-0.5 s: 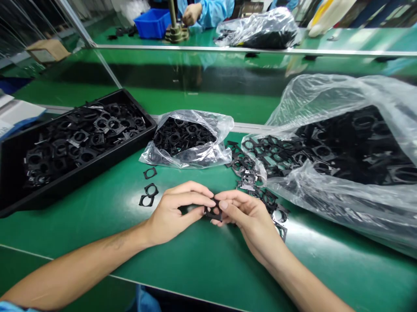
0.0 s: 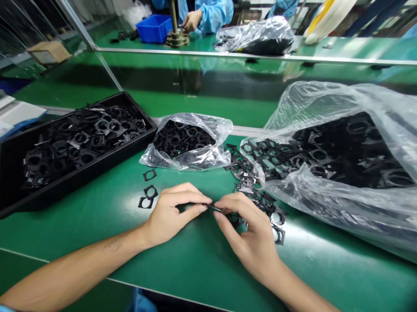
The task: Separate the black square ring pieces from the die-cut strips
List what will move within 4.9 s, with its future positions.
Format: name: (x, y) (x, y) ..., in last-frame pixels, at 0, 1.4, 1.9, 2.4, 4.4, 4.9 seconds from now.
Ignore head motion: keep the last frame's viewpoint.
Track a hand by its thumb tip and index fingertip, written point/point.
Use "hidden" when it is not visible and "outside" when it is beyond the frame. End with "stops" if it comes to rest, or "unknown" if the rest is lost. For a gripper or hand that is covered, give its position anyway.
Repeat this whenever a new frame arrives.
black plastic frame piece: hidden (237, 226) (228, 229) (228, 229) (222, 217) (218, 219)
right hand: (219, 211)/(214, 209) (240, 223)/(239, 219) (227, 223)/(221, 220) (227, 226)/(216, 220) (237, 221)/(226, 221) (227, 220)/(223, 226)

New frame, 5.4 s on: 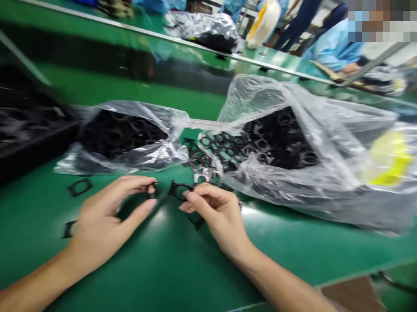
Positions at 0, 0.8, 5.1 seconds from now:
black plastic frame piece: (182, 191) (167, 205) (170, 228)
thin black square ring: hidden (164, 206) (167, 228)
right hand: (183, 192)/(185, 201) (165, 205)/(166, 209) (163, 239)/(165, 234)

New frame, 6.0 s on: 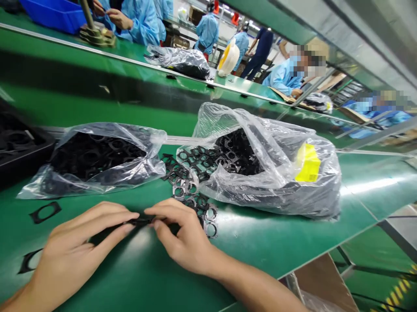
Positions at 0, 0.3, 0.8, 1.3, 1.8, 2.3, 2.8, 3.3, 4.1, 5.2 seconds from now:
black plastic frame piece: (143, 221) (140, 216) (140, 217) (142, 225) (144, 230) (143, 226) (142, 227) (141, 227) (141, 218) (137, 216)
thin black square ring: (140, 222) (137, 217) (138, 218) (139, 226) (141, 232) (141, 226) (140, 227) (140, 228) (139, 219) (135, 216)
left hand: (129, 224)/(134, 220) (133, 218)/(139, 214) (129, 227)/(134, 217) (131, 227)/(136, 230) (131, 235)/(133, 234) (135, 233)/(134, 227) (136, 228)/(135, 228) (137, 226)/(133, 227) (133, 221)/(132, 221) (133, 214)/(133, 214)
right hand: (149, 222)/(138, 217) (148, 216)/(135, 216) (155, 210)/(136, 210) (154, 218)/(137, 216) (151, 224)/(140, 221) (149, 226)/(139, 224) (147, 226)/(137, 227) (145, 228)/(134, 227) (149, 213)/(131, 215) (137, 217)/(136, 216)

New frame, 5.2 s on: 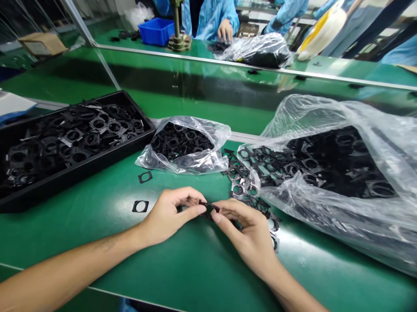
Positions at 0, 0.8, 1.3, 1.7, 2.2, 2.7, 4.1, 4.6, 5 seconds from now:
black plastic frame piece: (209, 209) (211, 209) (210, 209) (210, 211) (210, 211) (211, 212) (212, 218) (213, 218) (212, 207)
thin black square ring: (208, 209) (210, 209) (209, 209) (210, 211) (209, 211) (210, 212) (212, 218) (212, 218) (212, 207)
left hand: (206, 206)/(205, 206) (209, 203)/(206, 204) (207, 208)/(207, 212) (210, 211)/(205, 221) (210, 213)/(206, 215) (208, 210)/(208, 212) (210, 217)/(207, 216) (210, 217)/(208, 217) (208, 209)/(208, 209)
right hand: (212, 211)/(208, 209) (216, 206)/(215, 217) (212, 213)/(209, 219) (212, 213)/(210, 218) (211, 211)/(211, 225) (210, 210)/(214, 226) (217, 225)/(214, 232) (216, 221)/(207, 219) (217, 210)/(208, 211)

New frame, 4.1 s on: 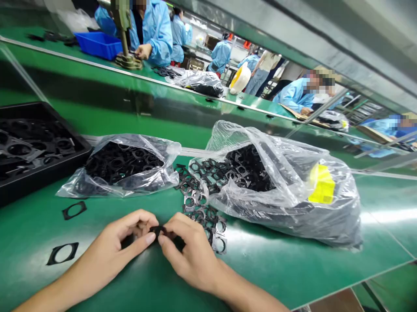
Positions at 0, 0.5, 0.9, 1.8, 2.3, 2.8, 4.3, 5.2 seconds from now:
black plastic frame piece: (158, 231) (159, 231) (157, 220) (158, 224) (156, 226) (155, 228) (152, 229) (156, 225)
thin black square ring: (158, 231) (158, 231) (157, 220) (157, 224) (155, 226) (155, 228) (152, 229) (155, 225)
left hand: (156, 231)/(155, 230) (156, 231)/(156, 231) (153, 222)/(154, 223) (153, 225)/(153, 229) (151, 226)/(146, 231) (152, 229)/(152, 235) (147, 224)/(151, 230) (148, 224)/(150, 225)
right hand: (162, 237)/(159, 245) (160, 233)/(151, 234) (161, 221)/(152, 226) (159, 223)/(158, 233) (153, 223)/(163, 237) (151, 226)/(166, 240) (150, 227)/(154, 230) (164, 222)/(155, 226)

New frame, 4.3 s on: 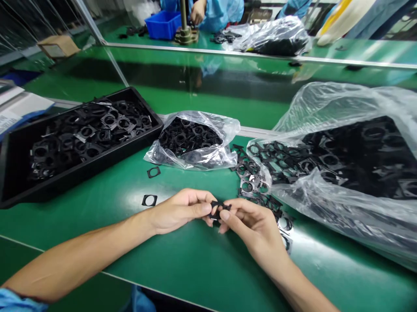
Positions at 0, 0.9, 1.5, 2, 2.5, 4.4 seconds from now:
black plastic frame piece: (220, 212) (221, 209) (221, 213) (216, 228) hidden hidden
thin black square ring: (219, 212) (220, 209) (220, 213) (215, 228) hidden hidden
thin black square ring: (149, 200) (149, 200) (149, 200) (149, 200) (149, 200) (203, 188)
left hand: (217, 207)/(216, 212) (213, 206)/(215, 207) (212, 212)/(216, 199) (219, 228)/(217, 228) (145, 135)/(146, 130) (221, 192)/(202, 192)
right hand: (219, 210)/(219, 213) (229, 209)/(221, 210) (235, 213)/(232, 219) (213, 219)/(216, 228) (221, 205)/(217, 207) (195, 253)/(190, 264)

